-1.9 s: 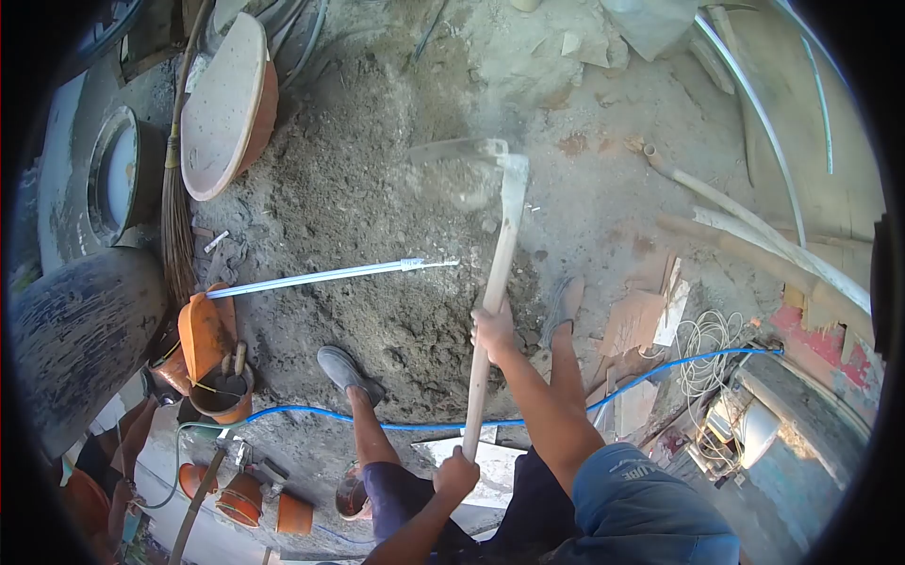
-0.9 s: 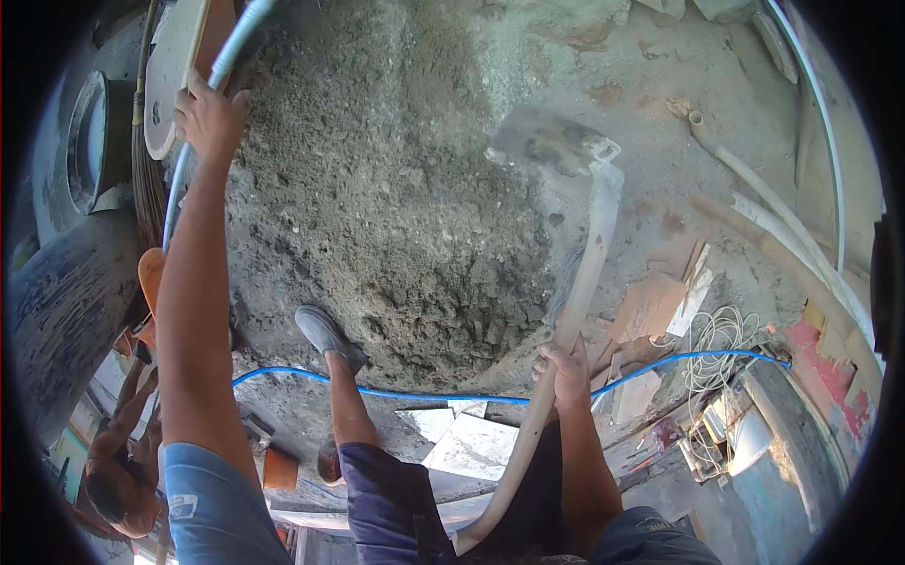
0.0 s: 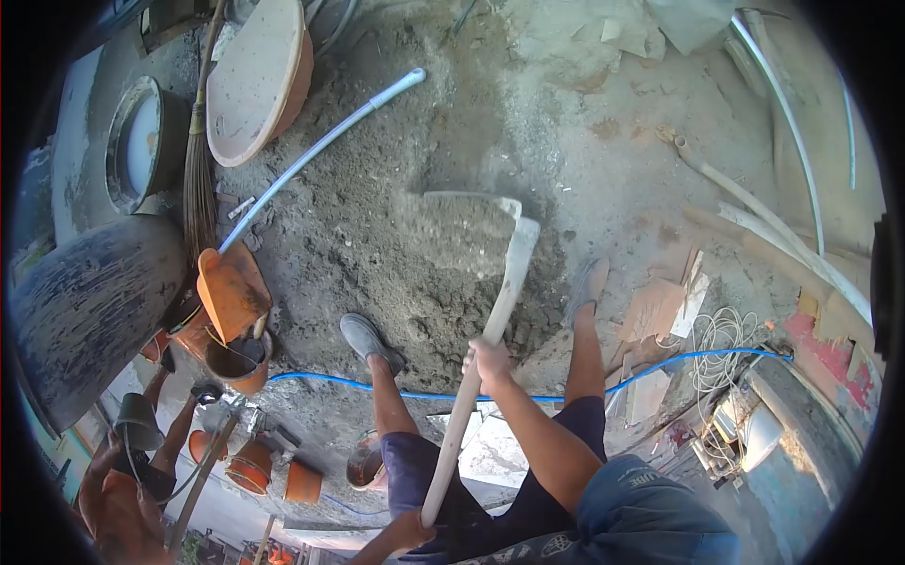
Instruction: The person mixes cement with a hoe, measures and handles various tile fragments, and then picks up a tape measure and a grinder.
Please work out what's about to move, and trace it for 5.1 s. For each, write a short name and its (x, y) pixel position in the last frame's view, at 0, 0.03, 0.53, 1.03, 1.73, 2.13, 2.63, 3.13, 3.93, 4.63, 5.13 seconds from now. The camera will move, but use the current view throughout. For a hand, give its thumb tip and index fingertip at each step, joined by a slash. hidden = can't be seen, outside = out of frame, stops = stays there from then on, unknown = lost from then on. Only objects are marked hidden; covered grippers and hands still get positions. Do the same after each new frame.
wooden-handled hoe: (495, 328) (497, 342) (571, 227) (536, 385) (604, 256) (509, 394) (602, 211) (504, 320) (491, 384) (525, 401) (446, 415)
left hand: (437, 532)/(428, 525) (431, 543)/(421, 534) (475, 386)/(468, 373) (417, 556)/(405, 544) (484, 339)/(480, 326) (357, 534)/(348, 516) (500, 307)/(494, 300) (422, 500)/(410, 486) (476, 558)/(463, 544) (579, 527)/(566, 524) (595, 440)/(579, 434)
right hand: (470, 340)/(475, 344) (470, 358)/(476, 361) (562, 211)/(563, 217) (513, 404)/(519, 403) (607, 240)/(605, 244) (496, 391)/(497, 394) (606, 190)/(605, 193) (485, 316)/(488, 322) (479, 367)/(489, 363) (499, 365)/(505, 365) (370, 394)/(370, 384)

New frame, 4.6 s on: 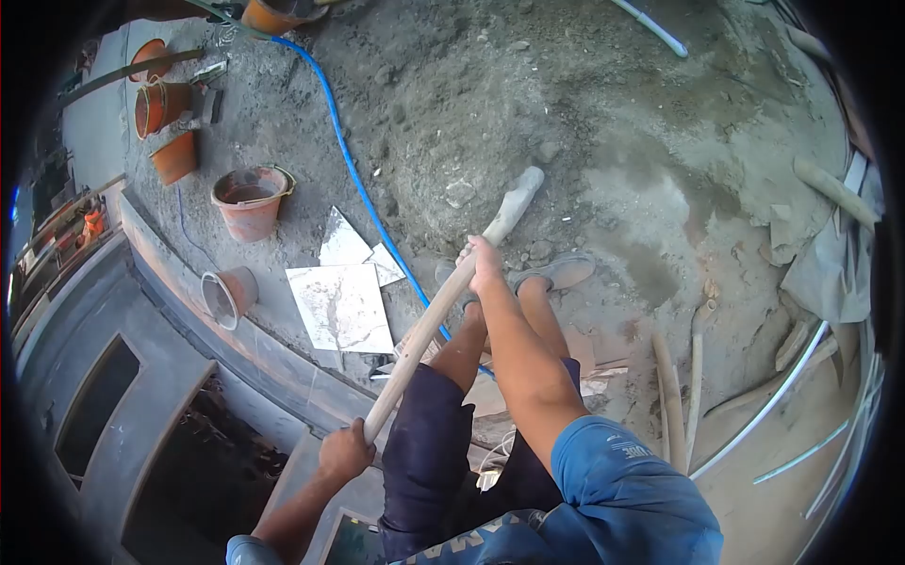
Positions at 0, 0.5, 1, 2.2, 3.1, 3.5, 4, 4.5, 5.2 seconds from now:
wooden-handled hoe: (460, 280) (456, 184) (466, 232) (398, 248) (471, 235) (531, 265) (552, 266) (384, 153) (454, 94)
left hand: (368, 443)/(357, 427) (476, 380)/(466, 359) (594, 425)/(588, 412) (576, 361)/(570, 356) (620, 418)/(615, 403) (611, 462)/(610, 442) (599, 467)/(597, 451) (480, 278)/(473, 268) (541, 285)/(531, 250)
right hand: (471, 230)/(474, 236) (433, 78)/(450, 73) (403, 213)/(414, 189) (349, 240)/(354, 218) (431, 230)/(439, 207) (505, 234)/(521, 208) (532, 224)/(548, 205) (364, 119)/(372, 97) (431, 51)/(440, 35)

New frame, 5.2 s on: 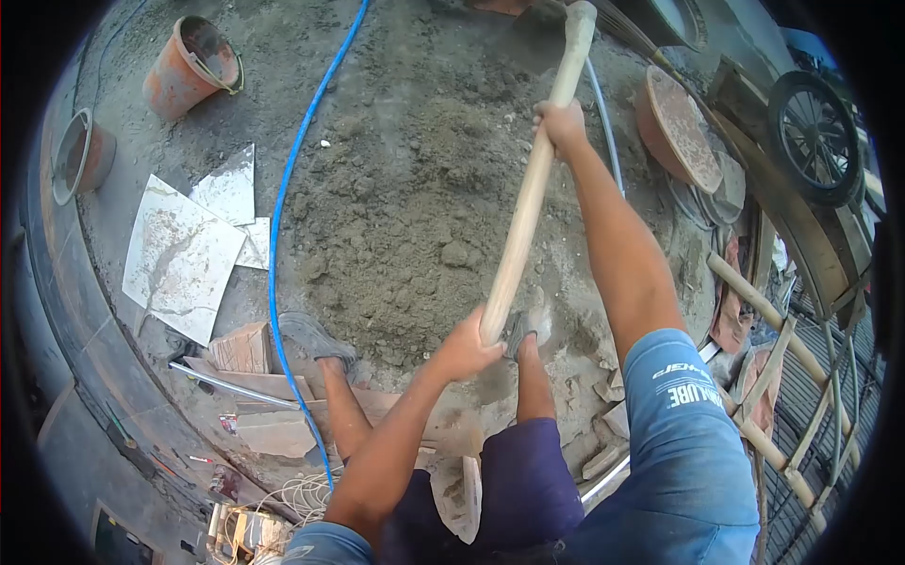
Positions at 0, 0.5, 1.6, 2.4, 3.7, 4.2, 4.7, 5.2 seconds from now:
wooden-handled hoe: (540, 162) (489, 310) (486, 308) (514, 413) (475, 396) (471, 421) (486, 432) (529, 405)
left hand: (509, 357)/(498, 321) (476, 513)/(466, 498) (523, 502)/(509, 488) (639, 503)/(632, 495) (647, 424)/(634, 413) (646, 426)/(636, 417) (673, 409)/(663, 403) (723, 366)/(724, 363)
right hand: (537, 113)/(549, 109) (483, 257)/(498, 248) (459, 269)/(475, 246) (489, 397)/(488, 373) (456, 417)/(446, 398) (458, 443)/(445, 427) (488, 463)/(472, 453) (533, 423)/(507, 412)

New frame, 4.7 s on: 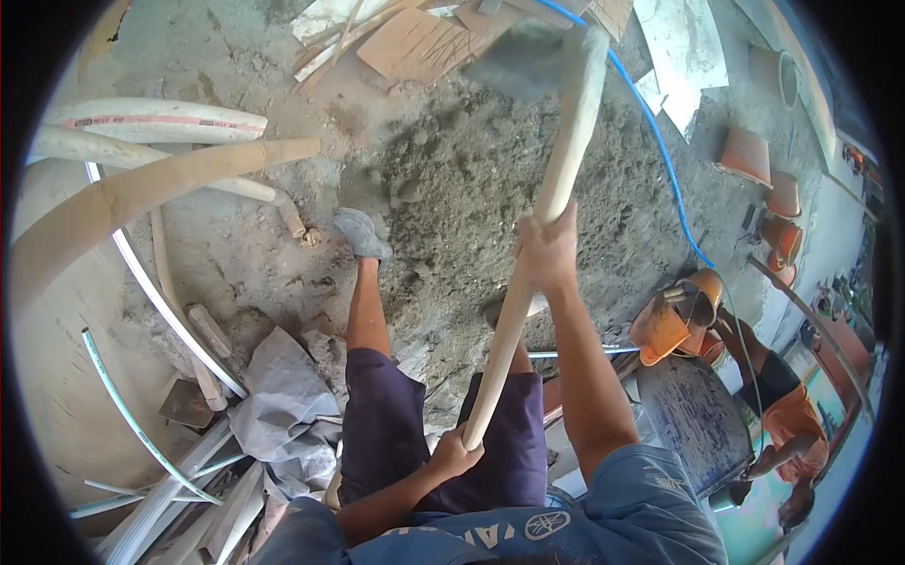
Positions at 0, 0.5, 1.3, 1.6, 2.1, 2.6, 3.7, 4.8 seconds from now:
wooden-handled hoe: (544, 229) (515, 276) (529, 189) (541, 286) (556, 284) (648, 289) (626, 292) (558, 173)
left hand: (485, 444)/(481, 431) (585, 462)/(581, 462) (527, 373)/(524, 372) (510, 466)/(508, 464) (471, 440)/(462, 429) (545, 293)/(547, 287) (575, 270)/(576, 270) (419, 235)/(418, 221)
right hand: (526, 222)/(546, 207) (502, 280)/(517, 249) (511, 147)/(535, 130) (537, 280)/(553, 269) (560, 262)/(574, 262) (665, 277)/(661, 278) (629, 287)/(627, 289) (575, 159)/(569, 163)

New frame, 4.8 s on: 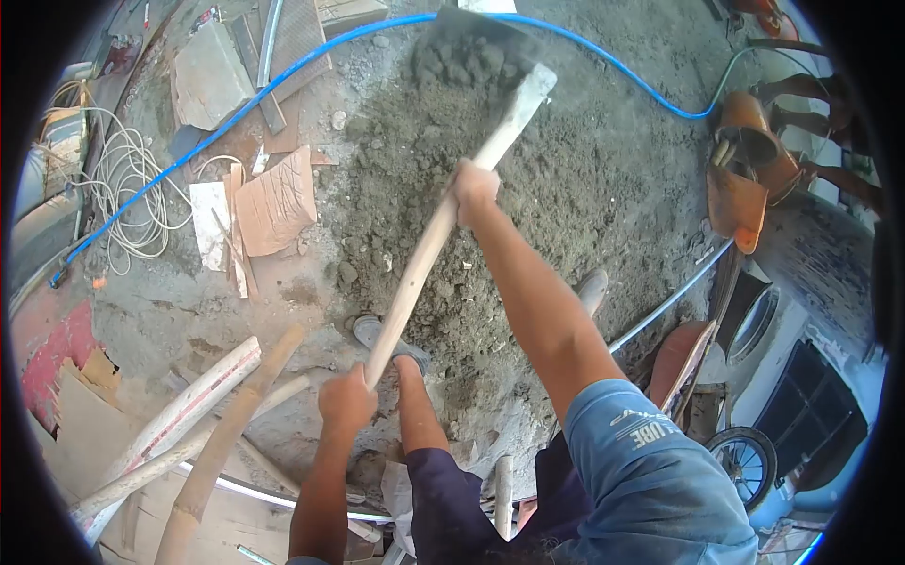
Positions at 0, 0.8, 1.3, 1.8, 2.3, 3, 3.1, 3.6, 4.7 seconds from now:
wooden-handled hoe: (452, 209) (544, 311) (580, 257) (548, 303) (724, 227) (731, 248) (730, 236) hidden hidden
blue hose: (325, 47) (325, 47) (325, 47) (325, 47) (325, 47) (325, 47) (325, 47) (325, 47) (389, 119)
silver metal bar: (270, 28) (270, 28) (270, 28) (270, 28) (270, 28) (270, 28) (270, 28) (270, 28) outside
left hand: (373, 391)/(364, 380) (490, 540)/(487, 522) (497, 519)/(485, 499) (508, 563)/(496, 546) outside/(709, 555) (456, 532)/(451, 537) (404, 481)/(394, 472) (67, 267)/(75, 197) (251, 50)/(248, 47)
right hand: (463, 167)/(467, 174) (528, 314)/(549, 305) (595, 257)/(613, 246) (588, 352)/(608, 336) (786, 348)/(784, 336) (835, 282)/(830, 257) (859, 234)/(850, 200) unknown

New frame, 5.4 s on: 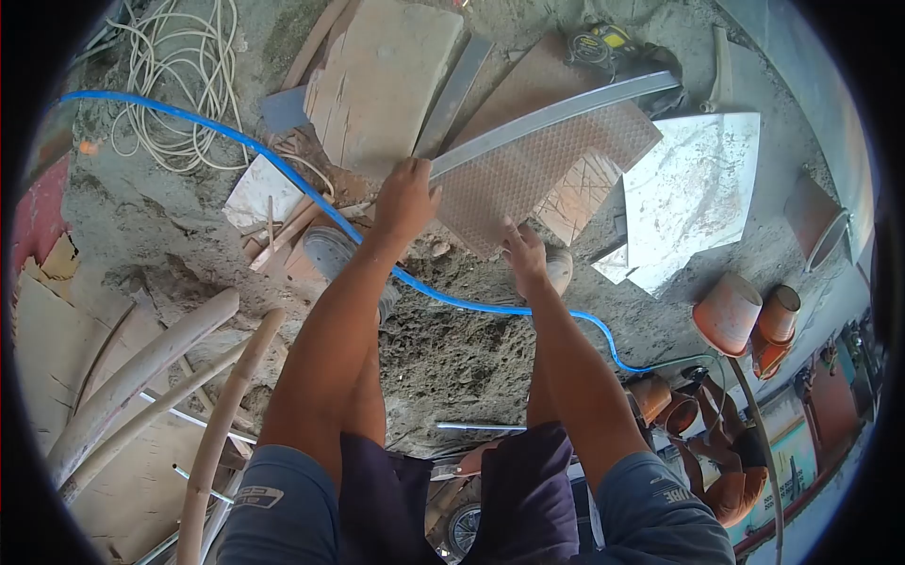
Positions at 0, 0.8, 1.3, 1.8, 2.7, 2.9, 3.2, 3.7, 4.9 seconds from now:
silver metal bar: (552, 116) (567, 119) (475, 105) (481, 130) stops
notched brown tile: (534, 153) (597, 202) (708, 277) (713, 211) (691, 179) (708, 196) (715, 235) (706, 300) (66, 334)
large white marbled tile: (690, 184) (690, 184) (690, 184) (690, 184) (680, 126) (698, 145) (683, 191) (681, 250) (72, 297)
left hand: (438, 191)/(426, 164) (492, 222)/(475, 201) (447, 221)/(431, 208) (608, 194)/(611, 167) (680, 168)/(672, 143) (709, 194)/(700, 174) (707, 254)/(695, 230) (709, 354)/(695, 334) (86, 368)/(84, 353)
right hand: (504, 222)/(504, 227) (584, 272)/(580, 267) (686, 326)/(677, 317) (698, 261)/(686, 255) (679, 215)/(659, 234) (689, 225)/(669, 244) (704, 263)/(689, 269) (701, 281)/(682, 266) (524, 260)/(535, 252)

